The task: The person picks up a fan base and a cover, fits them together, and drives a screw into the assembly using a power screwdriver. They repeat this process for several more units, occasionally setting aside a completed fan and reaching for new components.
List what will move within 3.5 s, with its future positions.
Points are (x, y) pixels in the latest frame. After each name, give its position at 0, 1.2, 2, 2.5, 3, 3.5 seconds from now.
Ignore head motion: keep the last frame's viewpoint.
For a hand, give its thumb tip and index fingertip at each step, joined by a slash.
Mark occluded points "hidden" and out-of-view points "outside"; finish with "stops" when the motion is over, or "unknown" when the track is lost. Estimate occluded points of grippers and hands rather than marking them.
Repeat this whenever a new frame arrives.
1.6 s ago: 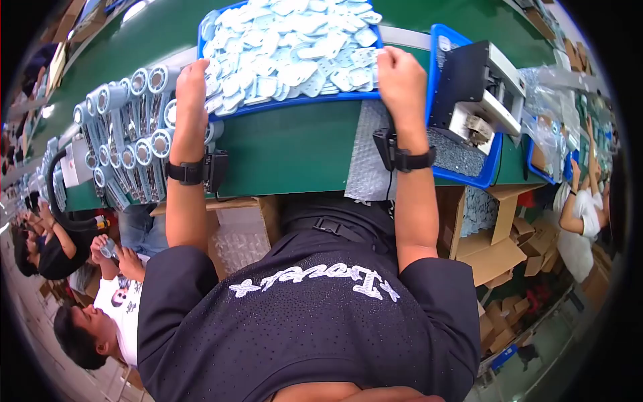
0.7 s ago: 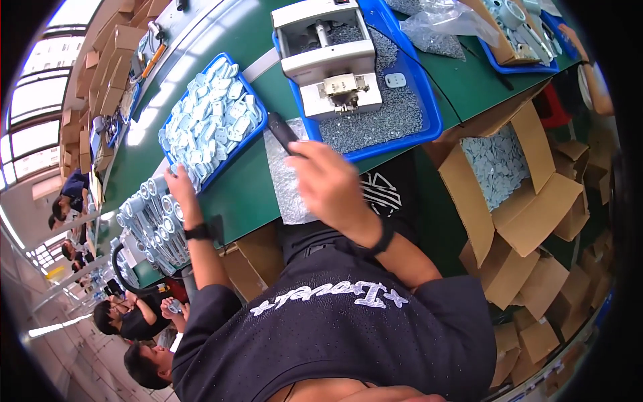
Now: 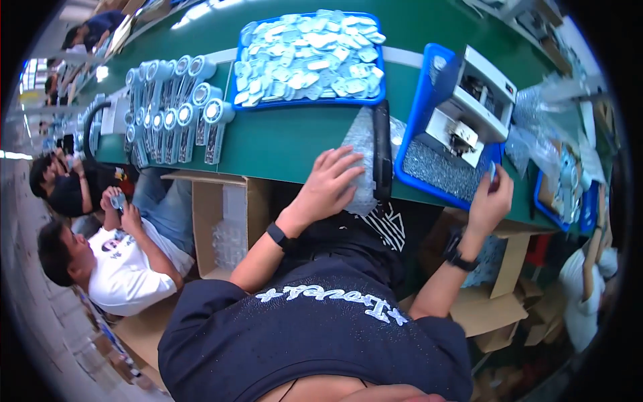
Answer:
black power screwdriver: (382, 149) (396, 147) (385, 109) (396, 105) (409, 115) (599, 219)
bubble wrap sheet: (362, 161) (353, 179) (360, 152) (357, 151) stops
left hand: (353, 186)/(364, 170) (347, 168)/(349, 150) (351, 186)/(363, 170) (355, 177)/(359, 156) (352, 165)/(352, 140) (359, 182)/(365, 162)
right hand: (490, 175)/(497, 164) (387, 159)/(407, 121) (367, 117)/(373, 106) (376, 112)/(386, 103) (392, 123)/(400, 110) (576, 223)/(592, 201)

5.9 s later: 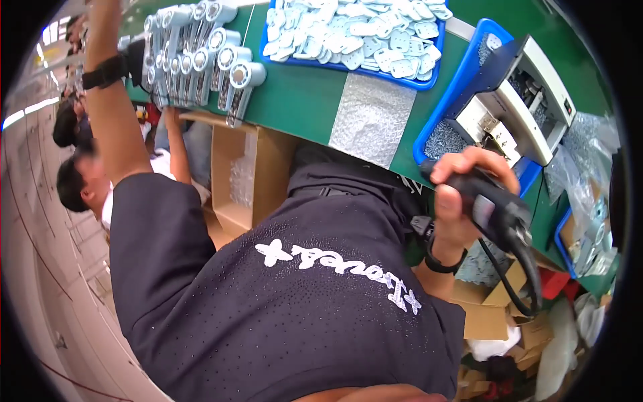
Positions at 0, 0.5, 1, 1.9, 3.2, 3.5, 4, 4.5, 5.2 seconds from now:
black power screwdriver: (480, 201) (439, 170) (456, 122) (447, 103) (548, 178) (486, 237) (476, 209) (539, 169) (490, 176)
light blue handheld fan: (242, 88) (242, 88) (242, 88) (238, 97) (403, 150) (402, 147) (403, 148) (408, 149) (408, 151)
light blue plastic cover: hidden hidden hidden (411, 97) (410, 154) (422, 159) stops
right hand: (441, 198)/(489, 147) (398, 150)/(439, 126) (403, 118)/(449, 97) (417, 97)/(447, 79) (562, 162)/(586, 146) (509, 341)/(575, 284) (490, 335)/(551, 248) (568, 175)/(582, 149) (522, 290)/(577, 166)

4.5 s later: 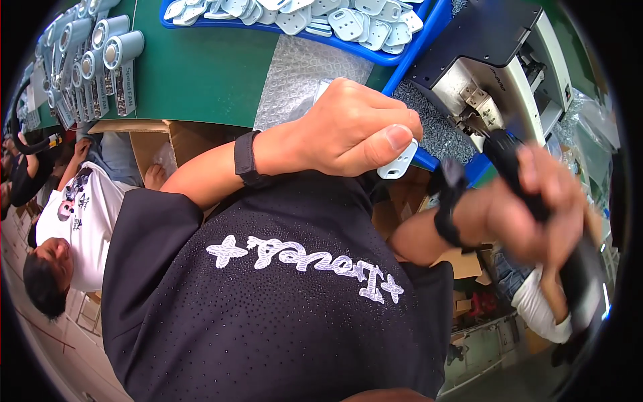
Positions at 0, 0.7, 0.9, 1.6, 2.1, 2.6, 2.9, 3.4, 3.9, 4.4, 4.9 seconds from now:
black power screwdriver: (543, 206) (505, 262) (507, 278) (504, 280) outside outside outside (437, 153) (548, 211) (454, 276) (534, 233)
light blue handheld fan: (372, 136) (374, 138) (353, 137) (325, 47) hidden hidden hidden hidden hidden hidden hidden
light blue handheld fan: (123, 65) (123, 65) (123, 65) (123, 65) (123, 65) (125, 63) (123, 89) (355, 143) (364, 149) (375, 154) (373, 155)
light blue plastic cover: (399, 160) (398, 161) (381, 156) (349, 46) hidden hidden hidden hidden hidden hidden hidden
light blue plastic cover: hidden hidden hidden hidden hidden hidden outside (376, 158) (384, 162) (393, 166) (391, 166)
left hand: (402, 133)/(403, 135) (401, 132)/(398, 137) (386, 153)/(391, 138) (308, 51)/(323, 13) unknown
right hand: (571, 235)/(591, 205) outside/(579, 339) unknown

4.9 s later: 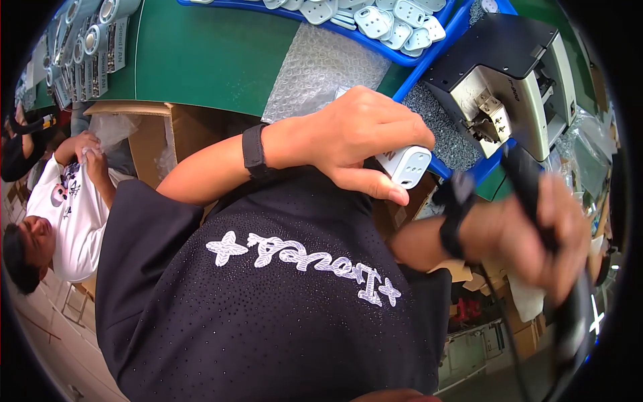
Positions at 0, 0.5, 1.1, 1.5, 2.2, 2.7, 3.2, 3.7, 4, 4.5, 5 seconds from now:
black power screwdriver: (548, 236) (499, 290) (500, 277) outside outside (450, 118) (447, 138) (555, 213) (486, 295) (466, 279) (536, 233)
light blue handheld fan: (390, 156) (389, 152) (330, 80) hidden hidden hidden hidden hidden hidden hidden hidden
light blue handheld fan: (119, 28) (119, 28) (119, 28) (118, 27) (116, 26) (157, 89) (374, 138) (374, 139) (377, 144) (374, 148) (378, 145)
light blue plastic cover: (411, 167) (411, 162) (393, 157) hidden hidden hidden hidden hidden hidden hidden hidden
light blue plastic cover: hidden hidden hidden (430, 22) (448, 31) (381, 131) (400, 151) (398, 153) (399, 154) (394, 158) (398, 155)
left hand: (402, 203)/(421, 149) (401, 200)/(419, 143) (386, 130)/(405, 111) unknown
right hand: (576, 240)/(591, 214) outside/(552, 384) (503, 364)/(559, 322) (359, 16)/(396, 2) (365, 17)/outside (371, 139)/(413, 68) (402, 140)/(438, 106) (574, 224)/(586, 199) (501, 391)/(538, 366) outside/(537, 379) (551, 267)/(578, 239)

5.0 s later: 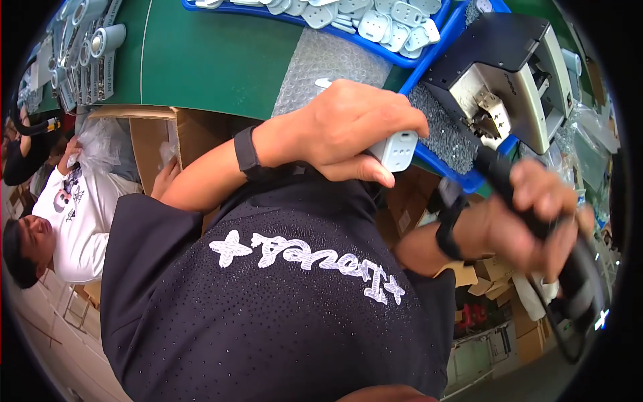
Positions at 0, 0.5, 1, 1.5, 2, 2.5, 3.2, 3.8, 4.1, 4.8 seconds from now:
black power screwdriver: (543, 221) (470, 282) (534, 251) (392, 4) (418, 9) (478, 72) (510, 225) (508, 286) (510, 270) (559, 203)
light blue handheld fan: (380, 143) (389, 150) (437, 15) hidden hidden hidden hidden hidden hidden hidden
light blue handheld fan: (106, 55) (106, 55) (106, 55) (106, 55) (106, 55) (66, 43) (374, 150) (392, 148) (400, 152) (397, 151)
light blue plastic cover: hidden hidden hidden hidden hidden (410, 68) (401, 163) (417, 157) stops
left hand: (392, 192)/(420, 126) (396, 198)/(423, 135) (418, 30)/(461, 2) unknown
right hand: (560, 254)/(586, 221) outside/(540, 374) (538, 273)/(568, 197) (370, 20)/(406, 9) (388, 22)/(424, 18) (420, 58)/(452, 42) (462, 196)/(497, 171) (524, 383)/(568, 340) unknown

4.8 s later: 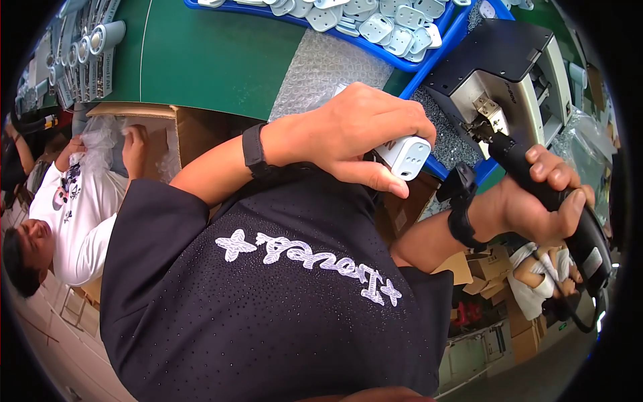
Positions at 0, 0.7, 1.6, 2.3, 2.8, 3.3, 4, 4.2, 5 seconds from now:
black power screwdriver: (553, 201) (515, 260) (376, 12) outside (388, 50) (401, 136) (557, 213) (497, 300) (507, 283)
light blue handheld fan: (106, 52) (106, 52) hidden (103, 53) (100, 59) (337, 135) (365, 140) (373, 142) (372, 146)
light blue plastic cover: hidden hidden hidden hidden (326, 63) (351, 158) (388, 155) (395, 157) (394, 157)
right hand: (578, 218)/(583, 189) (506, 389)/(576, 326) (355, 35)/outside outside (306, 76)/outside (333, 178)/(373, 94) (567, 200)/(581, 194) (513, 364)/(560, 343) (528, 333)/(570, 316)

